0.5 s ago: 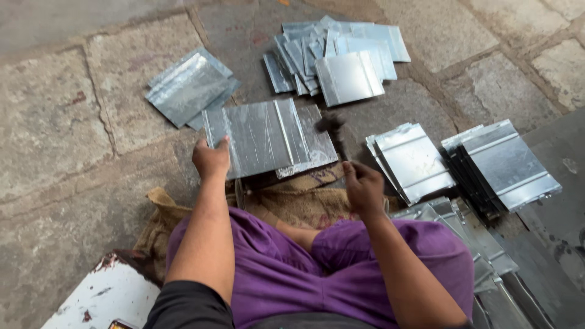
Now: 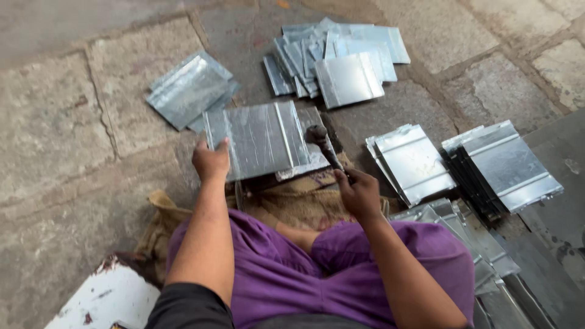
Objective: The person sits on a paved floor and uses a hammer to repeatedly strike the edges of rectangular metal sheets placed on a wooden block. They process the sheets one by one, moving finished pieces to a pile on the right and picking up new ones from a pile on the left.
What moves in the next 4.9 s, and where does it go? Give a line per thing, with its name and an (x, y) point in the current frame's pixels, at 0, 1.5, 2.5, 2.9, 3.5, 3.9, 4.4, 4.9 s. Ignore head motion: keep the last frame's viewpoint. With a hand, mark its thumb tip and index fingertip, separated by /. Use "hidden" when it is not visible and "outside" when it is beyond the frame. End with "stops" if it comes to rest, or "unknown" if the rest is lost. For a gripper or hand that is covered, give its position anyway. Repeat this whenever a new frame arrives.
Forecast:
ball-peen hammer: (329, 153) (343, 145) (342, 137) (328, 143) (351, 134) (335, 142) stops
right hand: (338, 171)/(339, 170) (349, 166)/(343, 170) (350, 162)/(344, 165) (337, 164)/(335, 167) (352, 162)/(346, 164) (340, 165)/(337, 170) (341, 165)/(339, 166) (344, 160)/(340, 164)

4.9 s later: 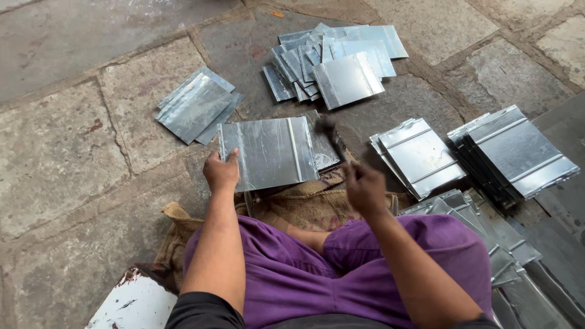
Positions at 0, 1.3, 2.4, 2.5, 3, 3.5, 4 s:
ball-peen hammer: (338, 146) (355, 149) (334, 153) (337, 142) (329, 151) (324, 154) (318, 161)
scratched ridged metal sheet: (268, 154) (269, 154) (269, 157) (268, 157) (268, 156) (283, 157) (289, 154)
left hand: (236, 149)/(227, 159) (234, 149)/(227, 160) (241, 150)/(218, 152) (240, 150)/(216, 151) (239, 150)/(218, 153) (248, 155)/(236, 153) (253, 157)/(238, 152)
right hand: (348, 162)/(344, 166) (355, 167)/(352, 173) (348, 167)/(346, 177) (348, 163)/(345, 171) (338, 170)/(340, 173) (333, 172)/(335, 159) (319, 177)/(322, 158)

